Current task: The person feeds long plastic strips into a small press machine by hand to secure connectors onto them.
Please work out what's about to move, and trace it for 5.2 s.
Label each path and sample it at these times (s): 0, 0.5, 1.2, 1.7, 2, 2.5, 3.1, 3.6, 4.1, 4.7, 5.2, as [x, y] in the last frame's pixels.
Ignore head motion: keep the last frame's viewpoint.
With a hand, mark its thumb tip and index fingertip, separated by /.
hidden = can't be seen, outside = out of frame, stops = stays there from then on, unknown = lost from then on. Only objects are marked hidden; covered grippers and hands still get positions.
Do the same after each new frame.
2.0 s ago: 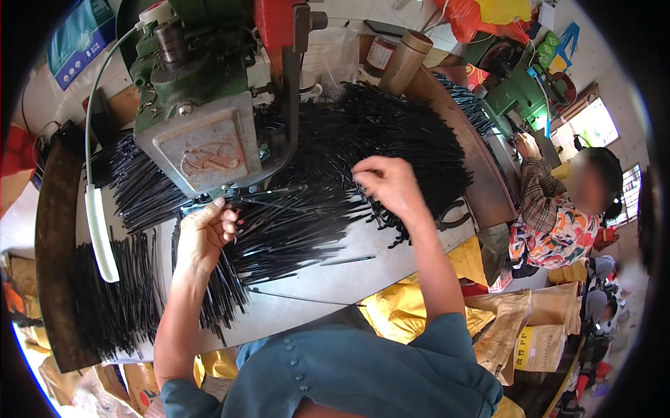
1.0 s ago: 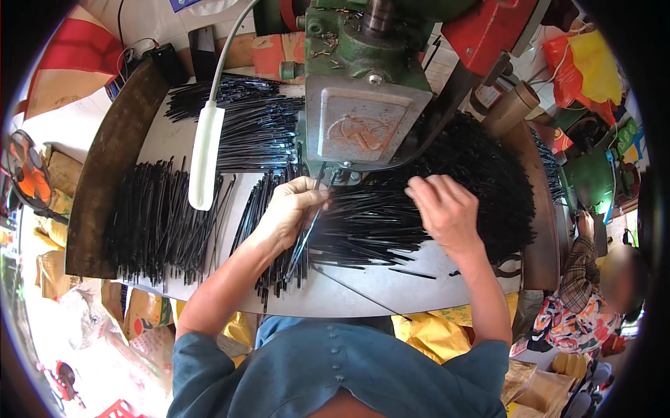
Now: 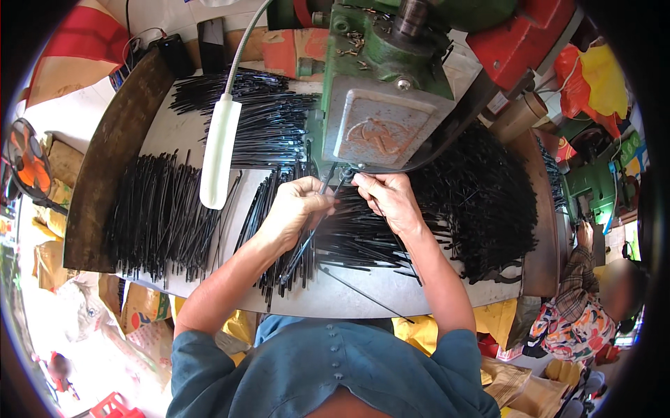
black hinged strip assembly: [311, 226] [313, 225] [317, 219] [325, 224] [324, 224] [317, 220] [319, 222] [321, 221] [278, 224] hidden hidden
thin black rod: [397, 233] [394, 233] [384, 237] [355, 238] [351, 238] [339, 239] [332, 238] [336, 236] hidden hidden hidden
right hand: [359, 176]/[356, 185] [359, 175]/[355, 184] [359, 182]/[355, 191] [353, 179]/[351, 188] [351, 177]/[349, 189] [349, 174]/[348, 186] [349, 172]/[347, 188] [396, 179]/[390, 184] [447, 191]/[442, 194] [440, 204]/[437, 205] [436, 206]/[434, 198]

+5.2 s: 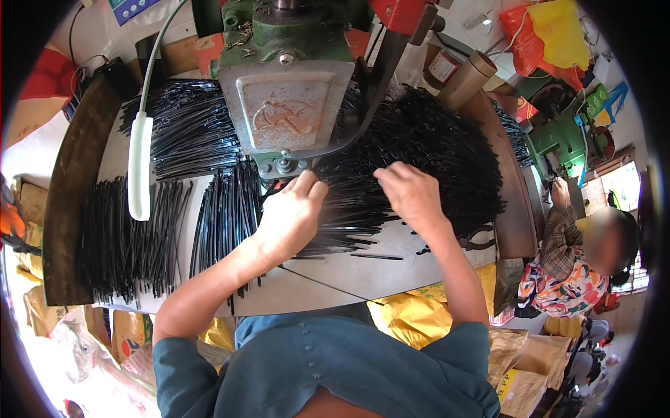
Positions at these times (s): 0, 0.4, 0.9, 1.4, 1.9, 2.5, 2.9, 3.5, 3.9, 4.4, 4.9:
black channel strip: hidden [294, 194] [269, 190] [265, 182] [267, 181] [266, 189] [288, 211] [322, 206] [314, 201] stops
short black connector piece: hidden [389, 157] [366, 164] [323, 161] [317, 162] [309, 165] [334, 191] [327, 182] [315, 174] [314, 169] [312, 169]
long black strip: hidden hidden hidden hidden hidden hidden hidden [201, 207] [233, 213] [231, 209] [229, 205]
left hand: [311, 204]/[317, 196] [287, 204]/[288, 196] [264, 198]/[263, 194] [258, 190]/[261, 184] [263, 187]/[265, 183] [280, 194]/[275, 191] [299, 202]/[303, 205] [203, 200]/[200, 201] [264, 187]/[266, 169] unknown
right hand: [387, 182]/[383, 175] [380, 180]/[379, 177] [363, 165]/[362, 168] [320, 157]/[314, 157] [319, 154]/[313, 152] [316, 161]/[312, 161] [318, 185]/[317, 187] [311, 180]/[319, 199] [303, 171]/[306, 188] stops

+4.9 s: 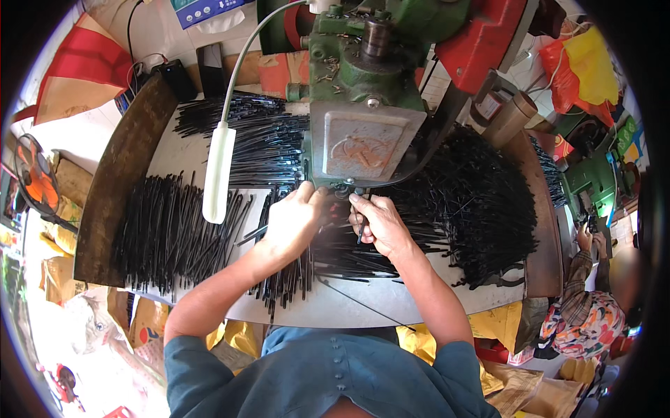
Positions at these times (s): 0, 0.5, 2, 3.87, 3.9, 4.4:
black channel strip: [362, 224] [332, 227] [319, 199] [309, 243] [309, 244] [311, 230]
short black connector piece: [366, 196] [351, 204] [368, 190] hidden hidden hidden
long black strip: [285, 219] [298, 254] [300, 207] hidden hidden [307, 247]
left hand: [320, 206]/[324, 190] [328, 237]/[324, 250] [320, 179]/[326, 189] [331, 214]/[336, 211] [321, 217]/[327, 211] [318, 208]/[323, 200]
right hand: [353, 196]/[357, 211] [338, 210]/[332, 214] [381, 179]/[371, 179] [376, 223]/[368, 214] [357, 222]/[349, 215] [356, 219]/[356, 220]

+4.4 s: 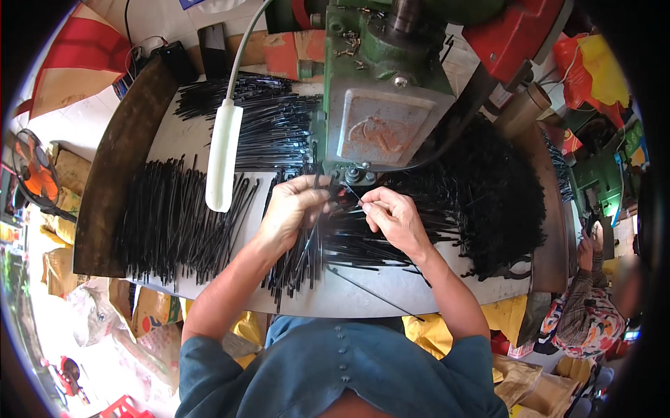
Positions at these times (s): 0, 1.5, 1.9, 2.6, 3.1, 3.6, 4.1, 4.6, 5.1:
black channel strip: [317, 214] [323, 204] [320, 201] [328, 204] [322, 201] [322, 199] hidden hidden hidden
long black strip: [313, 232] [313, 227] [317, 225] [317, 226] [317, 224] [315, 223] [242, 221] stops
thin black rod: [385, 224] [396, 228] [381, 242] [353, 238] [336, 232] [331, 229] hidden hidden hidden
left hand: [326, 192]/[330, 183] [342, 195]/[344, 184] [337, 195]/[332, 197] [346, 185]/[337, 192] [344, 182]/[332, 180] [344, 184]/[329, 181] [260, 190]/[260, 180] [339, 200]/[339, 195] [338, 227]/[347, 231]
right hand: [365, 203]/[364, 205] [360, 174]/[357, 185] [362, 185]/[360, 192] [354, 174]/[353, 190] [352, 171]/[351, 186] [408, 171]/[404, 180] [422, 194]/[420, 197] [427, 195]/[421, 183] [427, 199]/[422, 185]

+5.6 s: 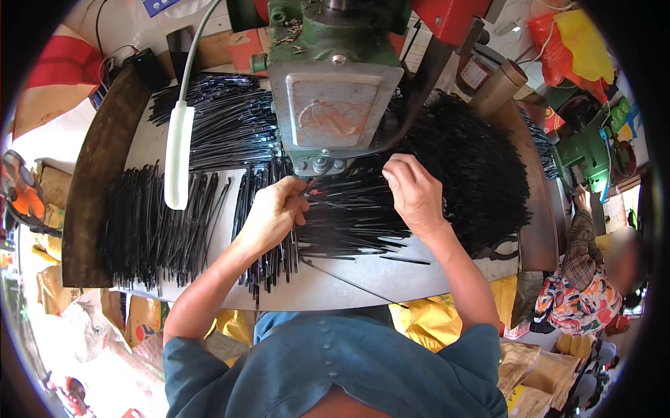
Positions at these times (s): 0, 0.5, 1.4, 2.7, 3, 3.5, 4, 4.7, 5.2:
black channel strip: [298, 196] [302, 177] [313, 176] hidden hidden hidden hidden hidden hidden
short black connector piece: [392, 173] [342, 193] [347, 177] [376, 187] [369, 183] [374, 183] [364, 187] [374, 185] [374, 182]
left hand: [297, 200]/[305, 191] [298, 179]/[303, 171] [310, 191]/[310, 185] [243, 206]/[238, 199] [242, 208]/[238, 200] [187, 219]/[179, 207] [170, 225]/[159, 209] [196, 202]/[190, 200] [252, 190]/[249, 180]
right hand: [386, 172]/[391, 166] [330, 178]/[329, 181] [336, 169]/[337, 175] [367, 174]/[367, 182] [363, 169]/[363, 179] [368, 162]/[372, 174] [359, 172]/[362, 183] [369, 168]/[369, 178] [369, 168]/[365, 168]

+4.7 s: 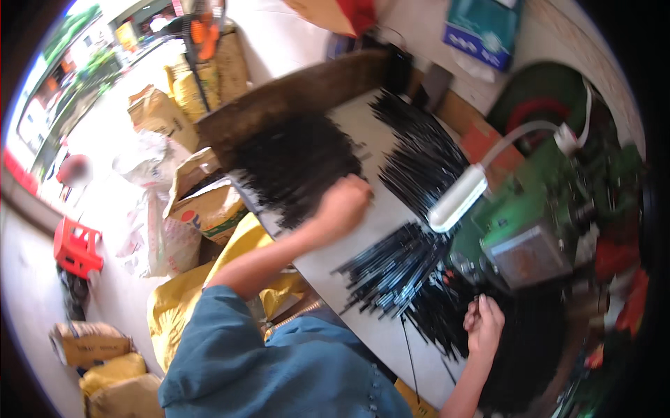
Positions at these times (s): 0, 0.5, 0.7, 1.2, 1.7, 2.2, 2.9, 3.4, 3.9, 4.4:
short black connector piece: [477, 308] [476, 306] [478, 304] [480, 307] [485, 301] [485, 294] [479, 290] stops
long black strip: hidden hidden hidden hidden [401, 238] [417, 243] [409, 244] [412, 252] [411, 254] hidden
left hand: [366, 203]/[363, 197] [403, 236]/[405, 227] [409, 232]/[411, 227] [413, 230]/[414, 228] [430, 246]/[441, 239] [442, 264]/[459, 261] [435, 264]/[443, 260] [435, 269]/[436, 263] [438, 273]/[439, 266] [433, 278]/[441, 274]
right hand: [485, 296]/[479, 302] [482, 296]/[479, 293] [485, 295]/[484, 292] [487, 300]/[487, 297] [494, 297]/[494, 295] [491, 293]/[491, 291] [487, 289]/[486, 285] [486, 289]/[484, 286] [484, 286]/[482, 281] [479, 291]/[476, 285]

